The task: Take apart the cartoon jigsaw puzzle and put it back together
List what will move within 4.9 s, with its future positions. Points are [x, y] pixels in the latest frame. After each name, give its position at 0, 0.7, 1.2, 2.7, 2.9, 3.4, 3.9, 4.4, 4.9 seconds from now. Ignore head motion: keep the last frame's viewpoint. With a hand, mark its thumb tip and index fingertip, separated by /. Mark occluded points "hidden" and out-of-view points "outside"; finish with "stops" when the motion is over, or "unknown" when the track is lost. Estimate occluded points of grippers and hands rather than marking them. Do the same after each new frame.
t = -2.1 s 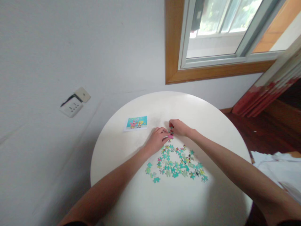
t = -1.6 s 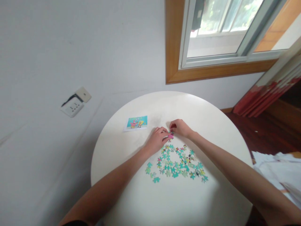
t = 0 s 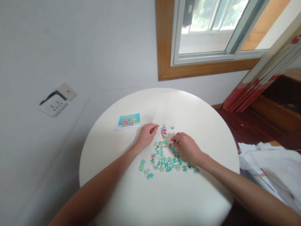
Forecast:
pink and green puzzle piece: [171, 145] [171, 145] [170, 144] [168, 129] [169, 128] [166, 127] [168, 126] [169, 131] [172, 126]
left hand: [157, 128]/[160, 127] [158, 130]/[161, 129] [158, 130]/[162, 130] [161, 135]/[168, 133] [158, 135]/[167, 133] [164, 133]/[166, 130] [159, 132]/[168, 132] stops
right hand: [174, 144]/[170, 144] [176, 146]/[173, 144] [173, 146]/[170, 147] [169, 128]/[167, 129] [169, 128]/[167, 129] [166, 128]/[167, 128] [170, 126]/[170, 127] [171, 130]/[169, 132] [173, 126]/[172, 128]

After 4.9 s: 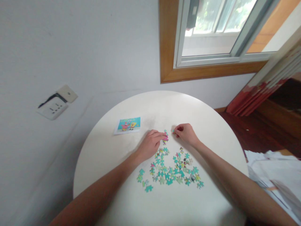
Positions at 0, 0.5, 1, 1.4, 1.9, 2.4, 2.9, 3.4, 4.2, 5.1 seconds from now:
pink and green puzzle piece: [174, 132] [168, 133] [169, 134] [169, 134] [169, 134] hidden hidden hidden hidden hidden
pink patterned puzzle piece: hidden [178, 154] [178, 154] [178, 154] [177, 154] [170, 133] [168, 134] hidden hidden hidden
light teal puzzle piece: hidden hidden hidden [156, 151] [156, 151] [157, 137] [160, 132] [164, 131] stops
teal and pink puzzle piece: hidden hidden hidden hidden hidden hidden hidden hidden [156, 145] [153, 139]
left hand: [159, 140]/[170, 139] [159, 140]/[170, 139] [158, 140]/[169, 138] [156, 137]/[165, 134] [157, 138]/[166, 137] [165, 138]/[165, 136] [159, 131]/[160, 132] [163, 130]/[164, 131] [159, 148]/[160, 147] [154, 141]/[155, 141]
right hand: [176, 132]/[174, 134] [171, 133]/[170, 136] [176, 127]/[175, 129] [181, 141]/[178, 142] [180, 155]/[177, 154] [169, 132]/[170, 132] [172, 135]/[167, 135] [171, 138]/[165, 137] [174, 136]/[168, 134] [174, 135]/[173, 138]

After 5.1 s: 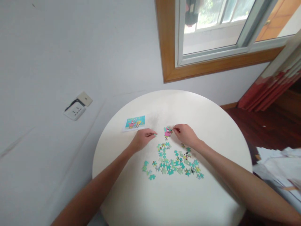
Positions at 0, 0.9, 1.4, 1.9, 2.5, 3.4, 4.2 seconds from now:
dark teal puzzle piece: [178, 126] [178, 126] [178, 126] [178, 126] [178, 126] [170, 129] [171, 128]
teal and pink puzzle piece: [156, 134] [163, 131] [164, 130] hidden hidden hidden hidden
left hand: [156, 136]/[157, 136] [163, 130]/[163, 132] [163, 131]/[162, 131] [168, 137]/[171, 134] [167, 134]/[168, 131] stops
right hand: [175, 130]/[174, 134] [173, 134]/[168, 136] [173, 134]/[168, 136] [182, 124]/[177, 124] [187, 120]/[183, 121] [171, 132]/[170, 132] [174, 128]/[173, 130]

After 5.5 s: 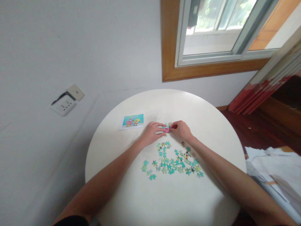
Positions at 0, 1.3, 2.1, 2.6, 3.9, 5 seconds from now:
green and yellow puzzle piece: [168, 144] [169, 131] [169, 133] hidden hidden hidden
light green puzzle piece: hidden hidden hidden hidden [169, 146] [168, 133]
right hand: [171, 129]/[171, 130] [171, 130]/[170, 131] [175, 127]/[175, 128] [186, 122]/[186, 124] [171, 148]/[170, 148] [170, 133]/[169, 134]

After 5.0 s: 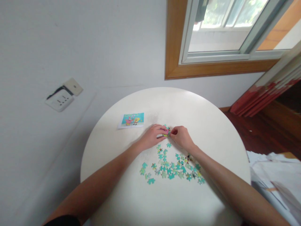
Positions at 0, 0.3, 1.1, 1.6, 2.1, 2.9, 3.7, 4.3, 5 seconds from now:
teal patterned puzzle piece: [160, 151] [160, 151] [160, 150] [160, 150] [173, 133] stops
right hand: [172, 135]/[170, 136] [169, 139]/[167, 141] [164, 151]/[161, 153] [165, 150]/[161, 151] [175, 131]/[175, 133] [174, 132]/[174, 133] [194, 143]/[188, 143] [185, 144]/[181, 145] [188, 143]/[184, 146]

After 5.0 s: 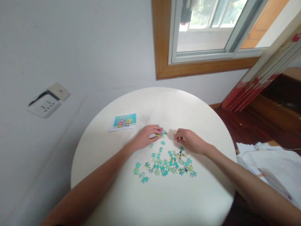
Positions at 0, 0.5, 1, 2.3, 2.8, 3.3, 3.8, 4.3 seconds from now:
pale green puzzle piece: hidden hidden hidden [143, 161] [151, 146] [162, 127] [163, 126] [164, 129]
right hand: [180, 140]/[176, 143] [181, 157]/[180, 159] [169, 152]/[168, 155] [153, 164]/[146, 164] [155, 145]/[150, 149] [165, 128]/[163, 130] [164, 125]/[164, 124] [177, 136]/[175, 134]

